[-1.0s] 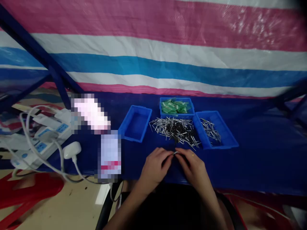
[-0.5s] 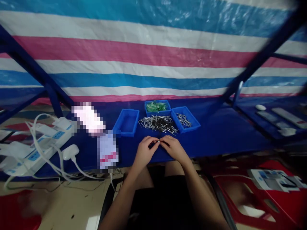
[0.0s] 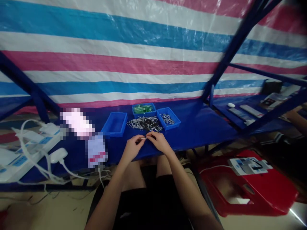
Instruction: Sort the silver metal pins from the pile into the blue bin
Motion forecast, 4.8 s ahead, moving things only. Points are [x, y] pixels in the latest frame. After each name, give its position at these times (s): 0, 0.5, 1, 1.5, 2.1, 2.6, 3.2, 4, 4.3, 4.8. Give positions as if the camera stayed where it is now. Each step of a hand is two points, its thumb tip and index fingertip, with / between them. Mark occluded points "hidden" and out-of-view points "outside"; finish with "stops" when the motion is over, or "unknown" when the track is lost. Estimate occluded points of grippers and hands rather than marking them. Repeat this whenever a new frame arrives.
right hand: [148, 137]/[146, 137] [147, 138]/[144, 135] [147, 139]/[144, 137] [150, 139]/[149, 140] [164, 132]/[164, 128] [159, 132]/[159, 133] [148, 139]/[148, 141] [149, 141]/[147, 142] [148, 142]/[146, 138] [150, 140]/[148, 141]

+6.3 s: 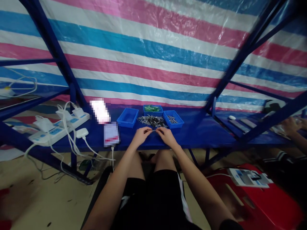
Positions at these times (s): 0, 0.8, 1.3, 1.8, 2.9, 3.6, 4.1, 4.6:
left hand: [152, 131]/[153, 130] [145, 124]/[145, 124] [149, 128]/[150, 128] [155, 132]/[155, 132] [154, 130]/[154, 130] [154, 130]/[154, 131] [154, 131]/[154, 131] [148, 125]/[146, 124]
right hand: [157, 131]/[155, 131] [157, 131]/[156, 130] [157, 130]/[156, 127] [156, 132]/[155, 133] [156, 132]/[155, 133] [157, 132]/[154, 132] [157, 130]/[155, 131] [166, 125]/[166, 123]

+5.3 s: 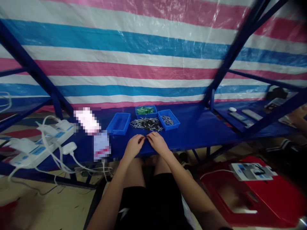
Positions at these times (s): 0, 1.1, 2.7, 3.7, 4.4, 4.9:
left hand: [144, 138]/[145, 139] [146, 141]/[147, 140] [146, 140]/[146, 139] [83, 129]/[69, 125] unknown
right hand: [148, 137]/[145, 137] [149, 135]/[148, 137] [148, 138]/[146, 137] [151, 137]/[149, 135] [153, 132]/[150, 131] [156, 127]/[156, 129]

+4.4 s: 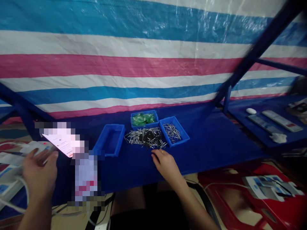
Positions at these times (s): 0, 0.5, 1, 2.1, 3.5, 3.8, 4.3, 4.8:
silver metal pin: hidden hidden [145, 161] [143, 162] [146, 165] [147, 162] [149, 167] [149, 169]
right hand: [155, 155]/[151, 152] [159, 148]/[159, 149] [147, 163]/[145, 163] [147, 162]/[144, 161] [146, 167]/[145, 167] [151, 166]/[149, 164] [149, 171]/[149, 172] [153, 172]/[148, 170]

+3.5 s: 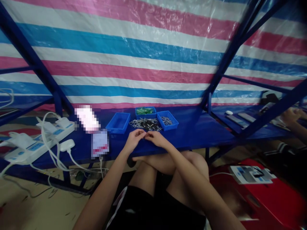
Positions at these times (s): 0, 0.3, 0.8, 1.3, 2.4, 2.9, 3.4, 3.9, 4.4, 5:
left hand: [146, 133]/[146, 132] [146, 135]/[146, 135] [146, 135]/[147, 136] [149, 136]/[148, 139] [144, 132]/[145, 131] [143, 129]/[142, 130] [144, 133]/[144, 134] stops
right hand: [145, 136]/[144, 137] [149, 135]/[147, 135] [147, 137]/[147, 140] [150, 136]/[147, 136] [160, 124]/[159, 125] [156, 124]/[154, 123] [149, 134]/[149, 133] [147, 135]/[147, 136] [149, 131]/[147, 128] [150, 132]/[149, 135]

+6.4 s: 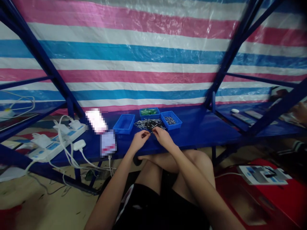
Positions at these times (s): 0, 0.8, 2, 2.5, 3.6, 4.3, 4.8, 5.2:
left hand: [150, 135]/[151, 135] [141, 132]/[142, 131] [146, 133]/[148, 133] [148, 135]/[149, 135] [150, 138]/[150, 137] [149, 139]/[149, 138] [148, 136]/[149, 137] [146, 134]/[147, 138]
right hand: [154, 134]/[152, 132] [170, 119]/[171, 118] [153, 136]/[153, 136] [149, 136]/[148, 136] [151, 137]/[149, 137] [149, 137]/[146, 134] [152, 134]/[151, 134] [152, 135]/[151, 133]

